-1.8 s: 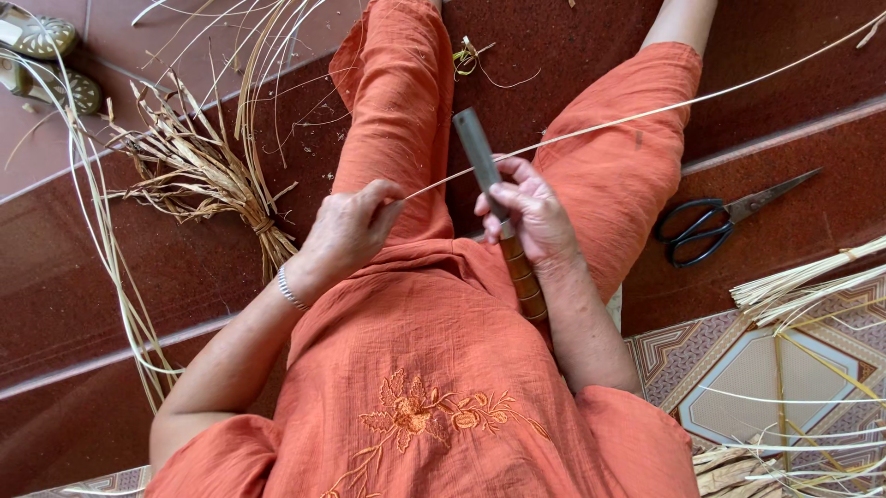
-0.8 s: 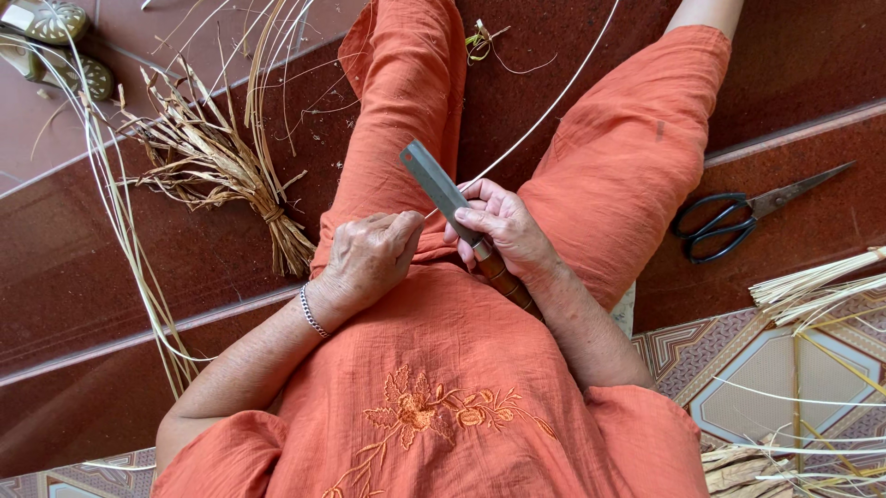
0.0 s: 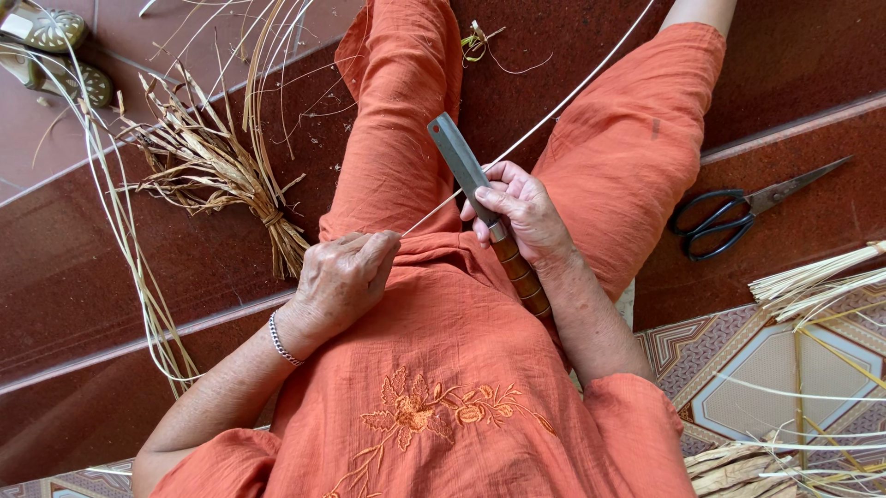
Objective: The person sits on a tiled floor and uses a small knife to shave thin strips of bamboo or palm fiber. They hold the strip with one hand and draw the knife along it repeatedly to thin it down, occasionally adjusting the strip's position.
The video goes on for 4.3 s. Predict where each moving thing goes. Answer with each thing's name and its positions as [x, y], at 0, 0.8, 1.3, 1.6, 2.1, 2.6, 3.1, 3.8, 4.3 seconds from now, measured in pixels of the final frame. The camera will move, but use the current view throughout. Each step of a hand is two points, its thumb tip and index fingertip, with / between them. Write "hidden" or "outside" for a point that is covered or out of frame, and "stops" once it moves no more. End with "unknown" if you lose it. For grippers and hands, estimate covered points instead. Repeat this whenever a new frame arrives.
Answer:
flat-bladed knife with wooden handle: [491, 221] [494, 212] [513, 197] [494, 209] [483, 222] [511, 203] [504, 206] [589, 150] [467, 236]
long thin pale bamboo strip: [496, 160] [497, 154] [473, 178] [453, 181] [445, 198] [470, 181] [462, 178] [474, 153] [470, 172]
left hand: [395, 243]/[389, 244] [387, 253]/[386, 245] [369, 265]/[366, 256] [376, 224]/[375, 208] [427, 209]/[423, 208] [385, 242]/[383, 237] [399, 222]/[397, 219] [356, 218]/[355, 211] [445, 191]/[448, 184]
right hand: [476, 179]/[472, 170] [480, 170]/[475, 159] [500, 155]/[499, 143] [479, 164]/[480, 152] [468, 177]/[466, 164] [504, 163]/[506, 151] [492, 165]/[486, 145] [592, 95]/[591, 84] [449, 196]/[441, 180]

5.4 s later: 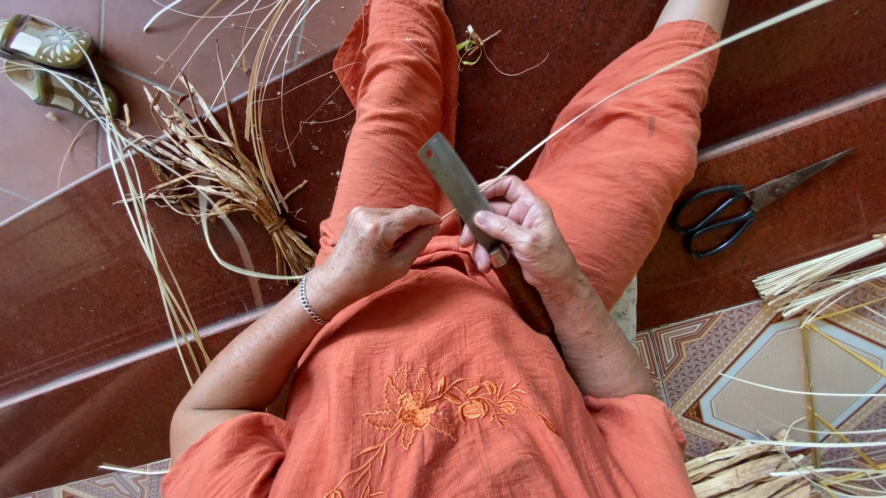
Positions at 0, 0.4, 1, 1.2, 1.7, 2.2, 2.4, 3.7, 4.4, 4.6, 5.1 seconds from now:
flat-bladed knife with wooden handle: [490, 241] [515, 220] [511, 225] [519, 216] [529, 210] [529, 211] [532, 207] [568, 178] [524, 192] [489, 209] [514, 266]
long thin pale bamboo strip: [491, 181] [475, 198] [474, 202] [479, 199] [485, 193] [486, 189] [490, 187] [503, 152] [464, 163] [414, 173] [155, 60]
left hand: [444, 224]/[444, 218] [428, 233]/[427, 225] [419, 239]/[419, 231] [415, 239]/[415, 231] [405, 245]/[404, 237] [400, 243]/[401, 234] [394, 245]/[395, 234] [386, 228]/[386, 221] [462, 218]/[453, 170] [430, 169]/[431, 124] outside/[26, 97]
right hand: [478, 207]/[474, 191] [507, 187]/[505, 170] [506, 193]/[503, 181] [516, 185]/[515, 173] [524, 174]/[523, 164] [528, 182]/[522, 163] [526, 175]/[525, 163] [564, 123]/[550, 98] [515, 126]/[488, 102] [473, 156]/[444, 136] [510, 250]/[470, 212]

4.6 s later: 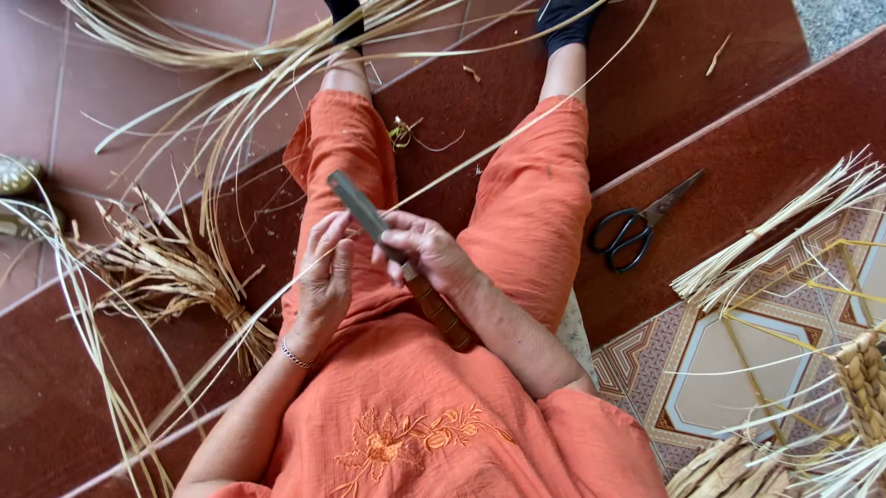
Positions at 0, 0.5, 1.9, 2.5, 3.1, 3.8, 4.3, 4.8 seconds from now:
flat-bladed knife with wooden handle: [401, 263] [427, 302] [514, 257] [454, 282] [463, 273] [455, 278] [466, 269] [482, 255]
long thin pale bamboo strip: [339, 243] [129, 188] [396, 261] [394, 258] [415, 257] [397, 264] [388, 273] [373, 273]
left hand: [351, 239]/[347, 207] outside/[23, 226] [345, 271]/[368, 250] [419, 251]/[419, 240] [406, 265]/[406, 261] [385, 275]/[382, 270] [373, 283]/[372, 278] [356, 283]/[356, 277]
right hand: [381, 225]/[359, 215] [420, 290]/[387, 267] [517, 236]/[507, 205] [451, 260]/[442, 238] [458, 251]/[457, 232] [450, 254]/[447, 239] [461, 244]/[459, 230] [476, 229]/[475, 217]

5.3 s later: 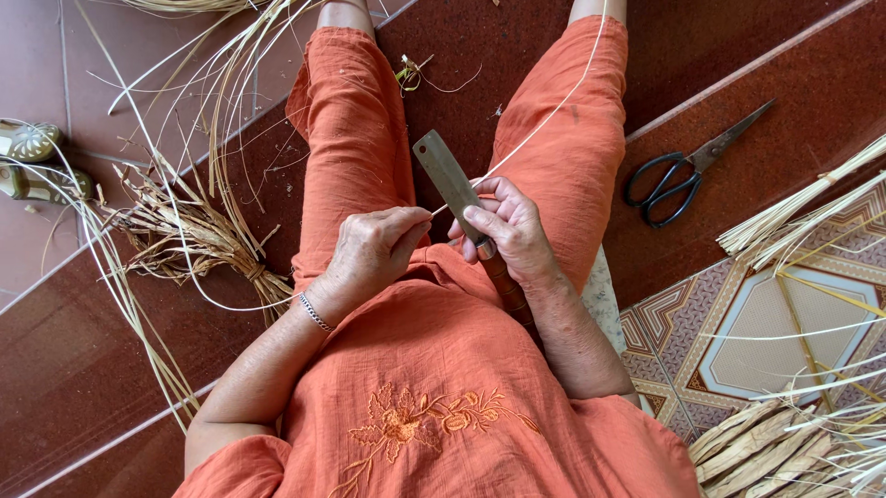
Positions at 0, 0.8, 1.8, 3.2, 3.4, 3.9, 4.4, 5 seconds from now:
flat-bladed knife with wooden handle: [479, 238] [501, 217] [480, 230] [474, 227] [474, 229] [478, 225] [487, 218] [512, 197]
long thin pale bamboo strip: [415, 221] [405, 227] [409, 227] [388, 243] [388, 242] [387, 243] [380, 243] [365, 259]
left hand: [427, 225]/[426, 217] [399, 238]/[400, 228] [428, 223]/[429, 214] [439, 210]/[443, 194] [436, 210]/[443, 194] [421, 230]/[425, 204] [414, 235]/[417, 208] [392, 250]/[400, 223]
right hand: [469, 206]/[466, 191] [496, 186]/[494, 171] [470, 200]/[465, 182] [461, 194]/[451, 168] [462, 197]/[455, 173] [469, 194]/[460, 165] [478, 188]/[471, 161] [511, 169]/[506, 136]

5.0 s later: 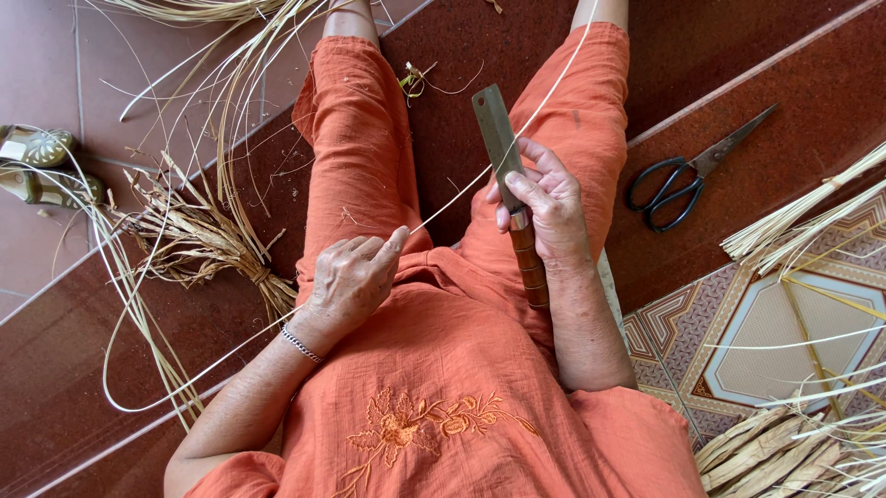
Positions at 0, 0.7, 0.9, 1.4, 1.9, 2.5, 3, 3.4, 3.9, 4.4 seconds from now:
flat-bladed knife with wooden handle: [514, 201] [535, 186] [538, 182] [565, 171] [577, 181] [473, 252] [547, 201] [510, 205] [578, 113] [522, 121]
long thin pale bamboo strip: [367, 263] [373, 268] [370, 268] [363, 270] [352, 250] [365, 244] [356, 245] [353, 243] [237, 275] outside
left hand: [394, 254]/[401, 226] [388, 261]/[404, 230] [385, 262]/[399, 230] [376, 262]/[389, 243] [372, 241]/[377, 233] [399, 222]/[407, 209] [393, 222]/[398, 214] [417, 208]/[414, 196] [286, 258]/[275, 260] outside
right hand: [512, 173]/[507, 141] [535, 159]/[535, 122] [539, 157]/[538, 119] [567, 136]/[574, 100] [587, 139]/[573, 95] [467, 228]/[483, 162] [548, 172]/[562, 124] [508, 175]/[498, 132] [583, 36]/outside [502, 42]/[480, 26]

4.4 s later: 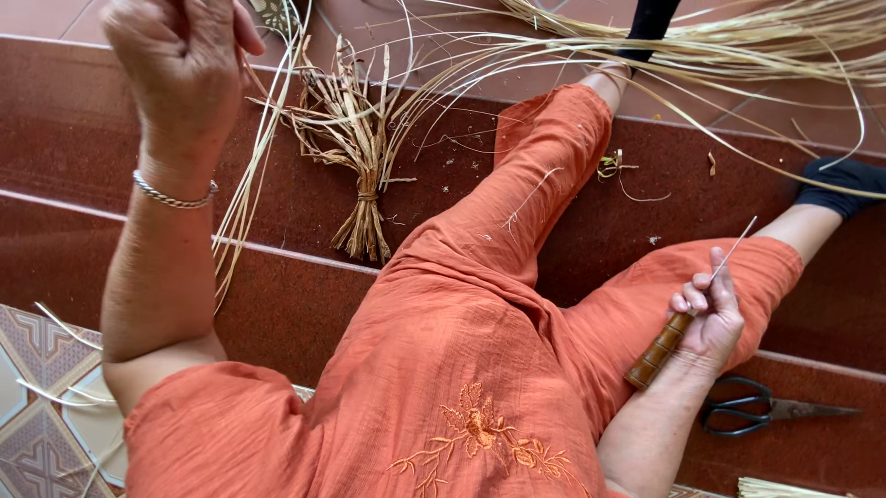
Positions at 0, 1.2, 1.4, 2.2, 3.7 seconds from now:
flat-bladed knife with wooden handle: [691, 304] [751, 336] [816, 332] [706, 281] [704, 293]
long thin pale bamboo strip: [249, 72] [518, 212] [516, 158] [63, 333] hidden
left hand: outside/[257, 8] [538, 208]/[519, 224] [516, 163]/[505, 174] [5, 254]/[17, 245] [593, 74]/[574, 79]
right hand: [733, 246]/[722, 219] [834, 287]/[838, 252] outside [742, 222]/[730, 206] [736, 238]/[736, 214]

